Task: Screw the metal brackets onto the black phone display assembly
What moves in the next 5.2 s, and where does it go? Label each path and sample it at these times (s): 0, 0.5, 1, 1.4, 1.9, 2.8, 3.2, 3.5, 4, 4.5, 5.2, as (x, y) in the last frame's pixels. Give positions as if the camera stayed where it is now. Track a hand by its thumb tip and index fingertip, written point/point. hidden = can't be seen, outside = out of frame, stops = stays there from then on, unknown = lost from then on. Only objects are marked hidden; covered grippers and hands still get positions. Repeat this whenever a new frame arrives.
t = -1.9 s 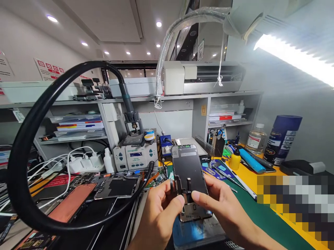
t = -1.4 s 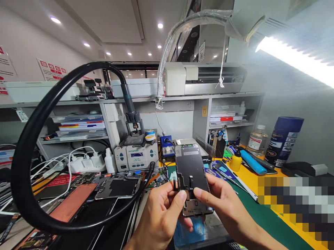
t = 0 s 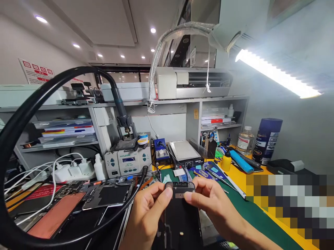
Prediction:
black phone display assembly: (182, 217) (171, 229) (162, 188) (159, 178) (169, 167) (142, 171) (143, 172) (146, 172) (152, 177) (156, 179) (161, 184)
silver precision screwdriver: hidden hidden hidden hidden hidden hidden (212, 172) (206, 152) (192, 174) (190, 176) (194, 168)
left hand: (171, 189)/(171, 205) (170, 189)/(164, 210) (165, 182)/(170, 192) (182, 184)/(181, 194) (186, 176)/(187, 178) (149, 174)/(153, 157) (148, 174)/(154, 160) (154, 174)/(157, 159) (160, 173)/(161, 164) (164, 174)/(166, 169) (168, 176)/(173, 177)
right hand: (184, 192)/(195, 200) (182, 201)/(193, 212) (187, 173)/(187, 186) (180, 181)/(178, 195) (177, 183)/(173, 190) (213, 162)/(212, 158) (206, 166)/(206, 162) (203, 146)/(202, 148) (188, 178)/(191, 170) (187, 181)/(190, 172) (192, 170)/(194, 164)

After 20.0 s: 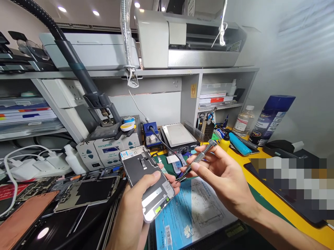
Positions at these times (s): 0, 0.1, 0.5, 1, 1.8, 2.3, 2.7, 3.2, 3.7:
right hand: (194, 162)/(197, 151) (194, 161)/(197, 151) (195, 158)/(198, 149) (196, 158)/(199, 149) (194, 157)/(194, 152) (194, 157)/(195, 154) (195, 156)/(196, 152) (197, 154)/(199, 149) (200, 154)/(202, 147)

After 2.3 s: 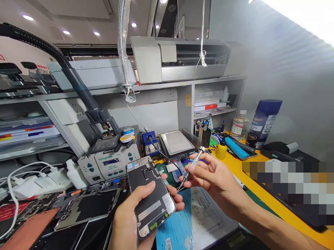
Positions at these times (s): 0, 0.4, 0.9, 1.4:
silver precision screwdriver: (192, 166) (192, 165) (195, 163) (197, 162)
right hand: (189, 165)/(191, 162) (189, 165)/(192, 160) (191, 163)/(194, 157) (193, 162)/(196, 155)

